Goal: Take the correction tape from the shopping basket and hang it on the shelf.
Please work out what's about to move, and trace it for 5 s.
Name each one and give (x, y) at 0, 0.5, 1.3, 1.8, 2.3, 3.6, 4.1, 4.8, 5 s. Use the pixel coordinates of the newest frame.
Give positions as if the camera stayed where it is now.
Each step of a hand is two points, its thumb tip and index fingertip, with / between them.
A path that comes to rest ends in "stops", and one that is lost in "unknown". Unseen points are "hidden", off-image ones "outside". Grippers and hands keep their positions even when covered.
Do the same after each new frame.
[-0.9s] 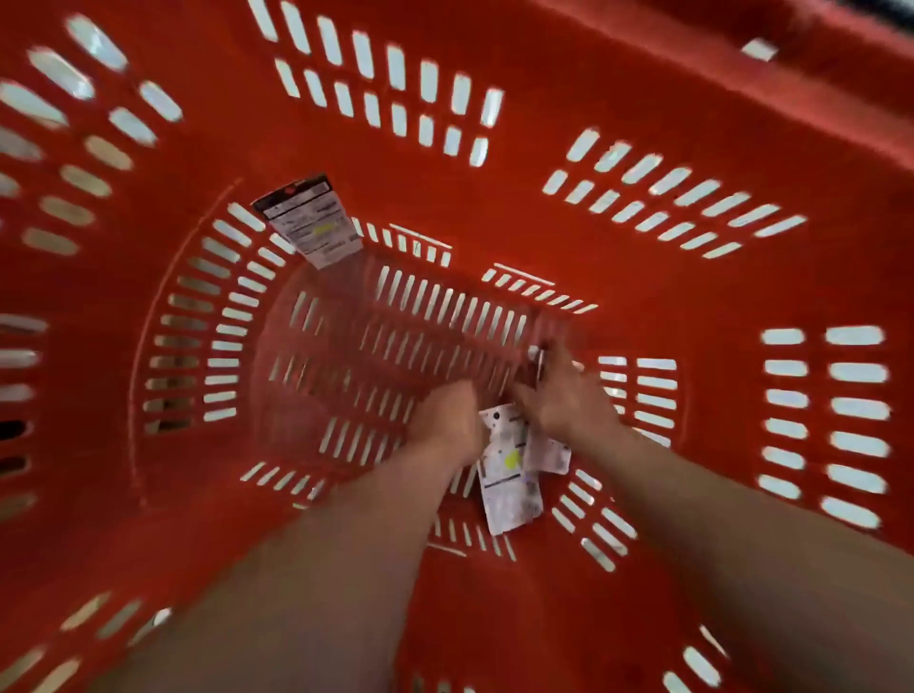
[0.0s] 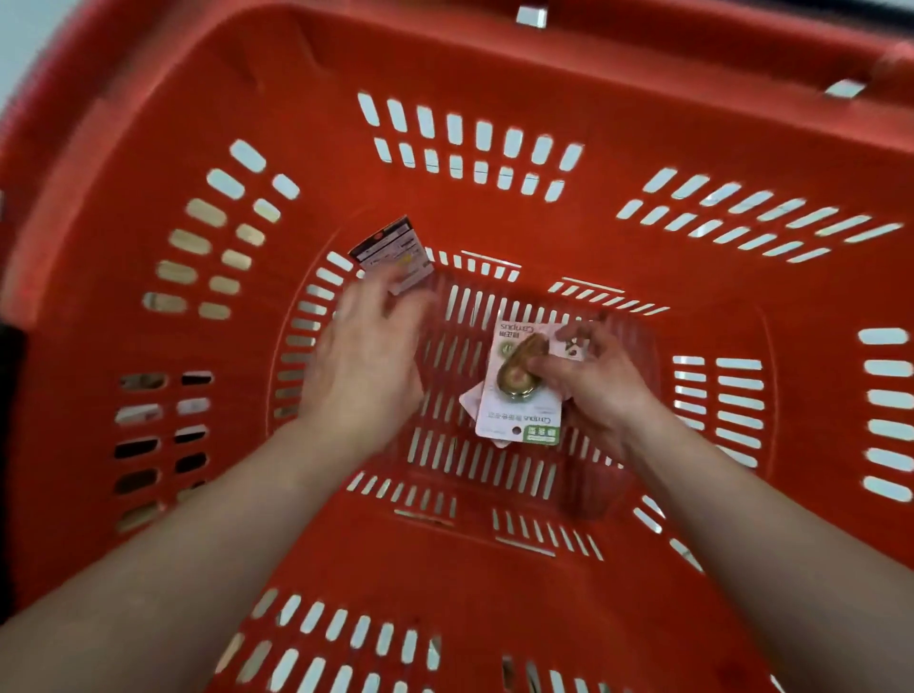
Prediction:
pink correction tape pack: (393, 257) (438, 297) hidden hidden hidden hidden hidden hidden hidden
green correction tape pack: (521, 381) (541, 376) hidden hidden hidden hidden hidden hidden hidden
green correction tape pack: (483, 402) (503, 422) hidden hidden hidden hidden hidden hidden hidden
left hand: (397, 354)/(427, 289) (424, 322)/(427, 295) unknown
right hand: (525, 365)/(547, 338) (550, 350)/(520, 333) unknown

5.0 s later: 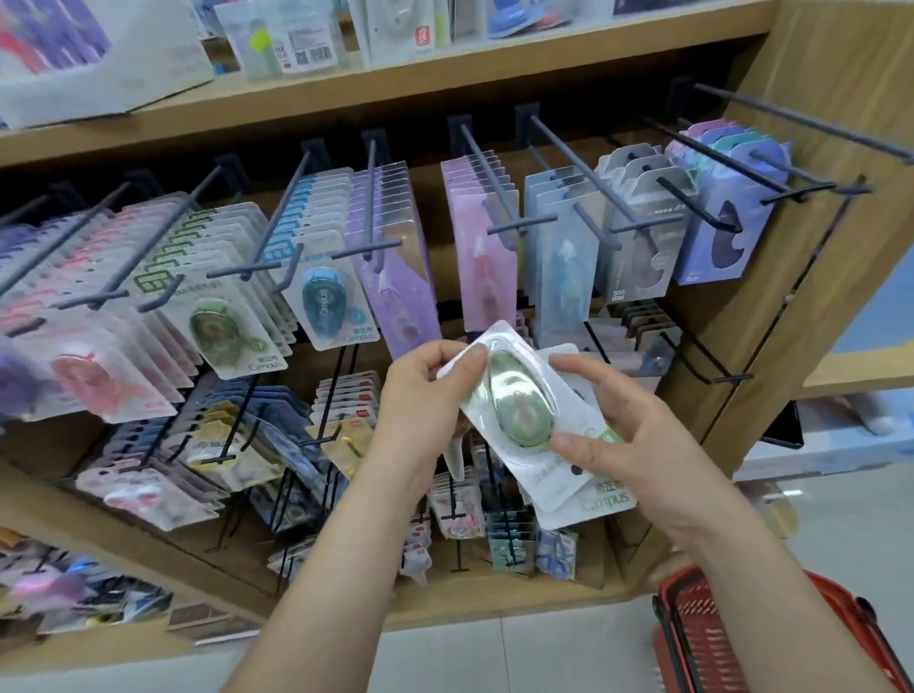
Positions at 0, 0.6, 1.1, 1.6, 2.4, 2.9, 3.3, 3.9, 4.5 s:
green correction tape pack: (524, 409) (463, 476) (342, 491) (133, 495) (132, 453) (134, 431) (113, 437) (183, 373) (213, 352)
green correction tape pack: (583, 436) (485, 392) (392, 479) (145, 474) (57, 399) (116, 362) (159, 321) (150, 276) (150, 276)
left hand: (480, 346)/(486, 363) (476, 452)/(461, 424) (331, 456)/(353, 436) (110, 467)/(83, 433) (151, 366)/(153, 393) (116, 367)/(147, 370) (78, 399)/(50, 356) (139, 302)/(136, 295) (174, 318)/(174, 302)
right hand: (548, 445)/(546, 368) (474, 401)/(482, 327) (410, 494)/(362, 444) (239, 449)/(241, 430) (176, 372)/(199, 362) (241, 375)/(239, 383) (249, 347)/(256, 363) (224, 400)/(217, 424) (259, 408)/(239, 406)

